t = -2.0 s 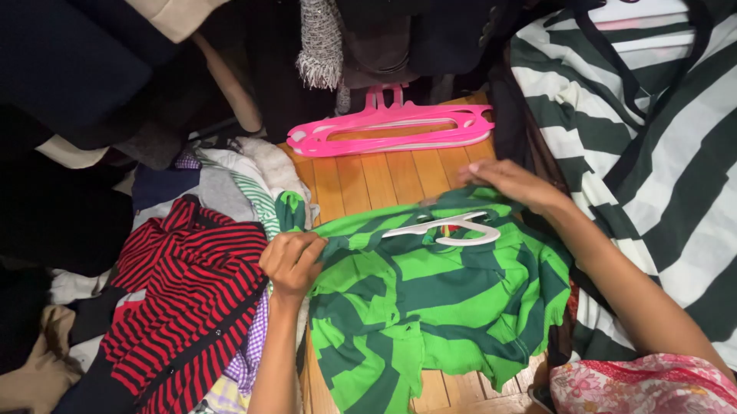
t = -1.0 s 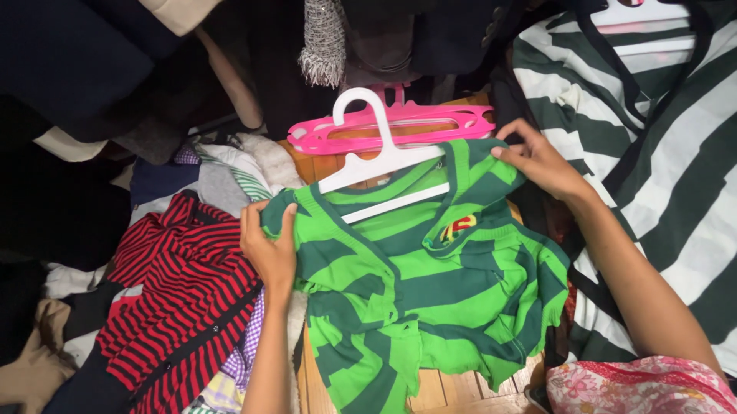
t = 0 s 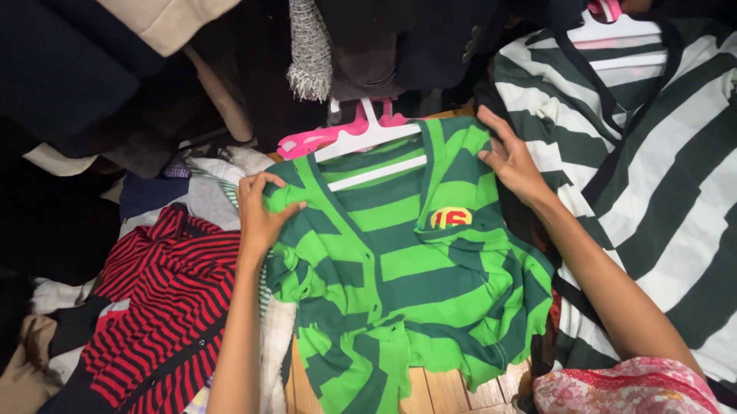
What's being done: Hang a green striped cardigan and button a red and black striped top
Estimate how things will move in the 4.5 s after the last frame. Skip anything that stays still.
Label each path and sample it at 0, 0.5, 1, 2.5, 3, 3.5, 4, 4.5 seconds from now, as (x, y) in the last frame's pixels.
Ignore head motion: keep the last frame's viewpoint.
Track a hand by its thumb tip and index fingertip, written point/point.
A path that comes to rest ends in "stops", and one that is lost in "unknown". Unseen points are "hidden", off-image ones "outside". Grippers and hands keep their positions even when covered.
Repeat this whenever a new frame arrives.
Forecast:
green striped cardigan: (403, 259) (400, 255) (398, 268) (394, 279) (395, 270) (392, 265) (395, 260) (397, 261)
left hand: (305, 207)/(280, 184) (310, 193)/(284, 173) (346, 245)/(333, 223) (394, 291)/(383, 283) (373, 253)/(356, 248) (366, 227)/(368, 230) (375, 237)/(381, 224) (381, 241)/(382, 227)
right hand: (481, 154)/(480, 113) (467, 157)/(461, 127) (444, 194)/(442, 189) (429, 264)/(417, 258) (415, 239)/(420, 231) (393, 233)/(389, 219) (394, 224)/(385, 220) (394, 230)/(388, 225)

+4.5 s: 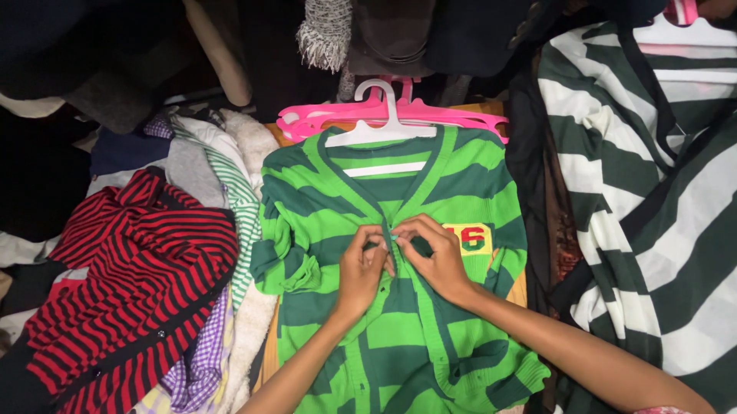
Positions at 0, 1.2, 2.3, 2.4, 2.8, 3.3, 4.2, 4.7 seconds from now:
left hand: (381, 246)/(385, 231) (389, 249)/(389, 229) (410, 263)/(402, 253) (404, 268)/(396, 257) (375, 290)/(384, 280) (380, 298)/(392, 292) (392, 284)/(388, 261) (377, 252)/(378, 252)
right hand: (399, 238)/(392, 232) (400, 237)/(396, 230) (420, 220)/(415, 170) (415, 227)/(405, 177) (404, 245)/(410, 216) (420, 260)/(439, 273) (409, 267)/(404, 254) (403, 260)/(393, 256)

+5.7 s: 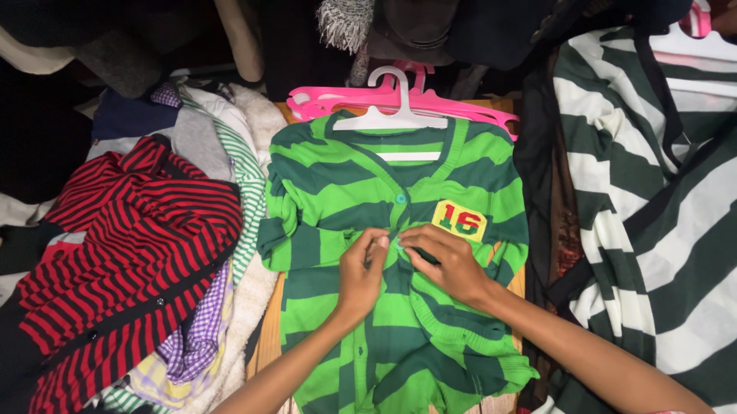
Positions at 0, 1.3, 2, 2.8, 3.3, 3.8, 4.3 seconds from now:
green striped cardigan: (397, 260) (398, 261) (397, 262) (398, 257) (394, 237) stops
left hand: (383, 241)/(393, 238) (399, 259)/(402, 238) (396, 243)/(392, 226) (393, 272)/(374, 269) (381, 264)/(375, 241) (373, 247)/(366, 232) (372, 236)/(372, 233)
right hand: (404, 248)/(399, 248) (410, 249)/(401, 239) (409, 246)/(404, 244) (414, 277)/(420, 267) (408, 246)/(419, 224) (419, 229)/(432, 222) (411, 247)/(406, 246)

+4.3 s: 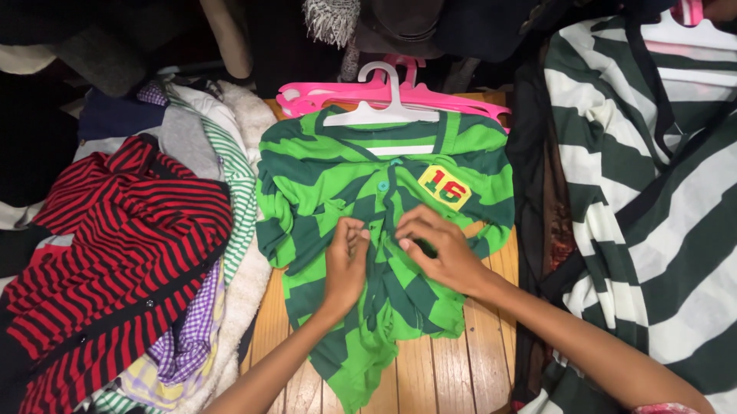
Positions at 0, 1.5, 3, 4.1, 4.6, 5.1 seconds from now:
left hand: (364, 232)/(364, 229) (382, 245)/(387, 235) (396, 252)/(394, 237) (394, 245)/(393, 230) (400, 249)/(398, 233) (393, 265)/(370, 248)
right hand: (403, 242)/(398, 242) (399, 245)/(395, 237) (401, 246)/(408, 247) (407, 241)/(415, 245) (429, 203)/(432, 206) (412, 234)/(425, 229)

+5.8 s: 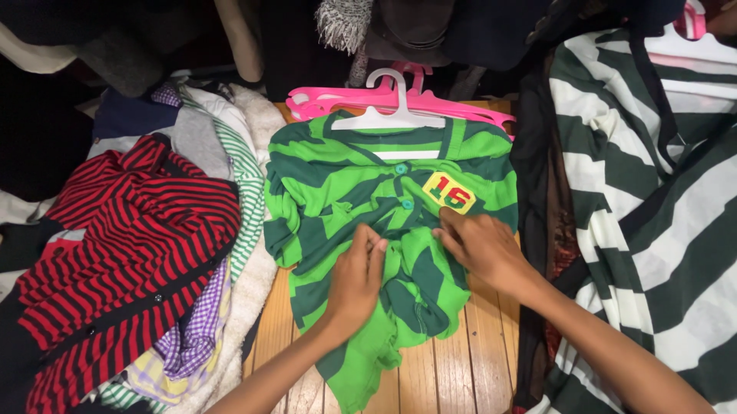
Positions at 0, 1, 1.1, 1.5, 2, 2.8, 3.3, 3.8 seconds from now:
left hand: (382, 245)/(379, 254) (387, 249)/(381, 236) (386, 244)/(377, 227) (392, 252)/(380, 231) (392, 249)/(383, 240) (375, 237)/(389, 241) (388, 253)/(392, 242) (401, 258)/(402, 241)
right hand: (441, 236)/(448, 240) (423, 242)/(418, 243) (419, 259)/(405, 252) (414, 245)/(398, 250) (400, 263)/(395, 274) (409, 251)/(402, 247) (407, 254)/(402, 254) (407, 257)/(401, 251)

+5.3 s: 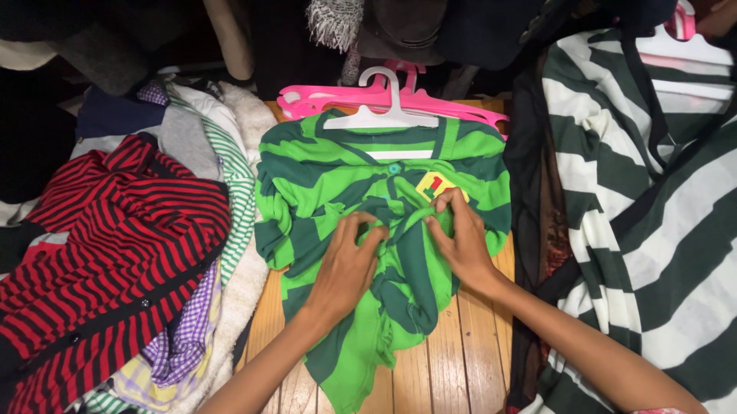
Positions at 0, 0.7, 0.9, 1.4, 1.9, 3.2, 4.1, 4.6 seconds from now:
left hand: (369, 252)/(383, 237) (363, 279)/(365, 280) (355, 286)/(363, 282) (376, 262)/(375, 264) (393, 264)/(399, 260) (394, 257)/(398, 255) (394, 261)/(396, 251) (393, 257)/(396, 249)
right hand: (428, 218)/(439, 211) (419, 217)/(422, 204) (420, 217)/(425, 196) (416, 234)/(413, 227) (402, 256)/(396, 249) (404, 263)/(402, 253) (408, 254)/(405, 246) (406, 260)/(405, 256)

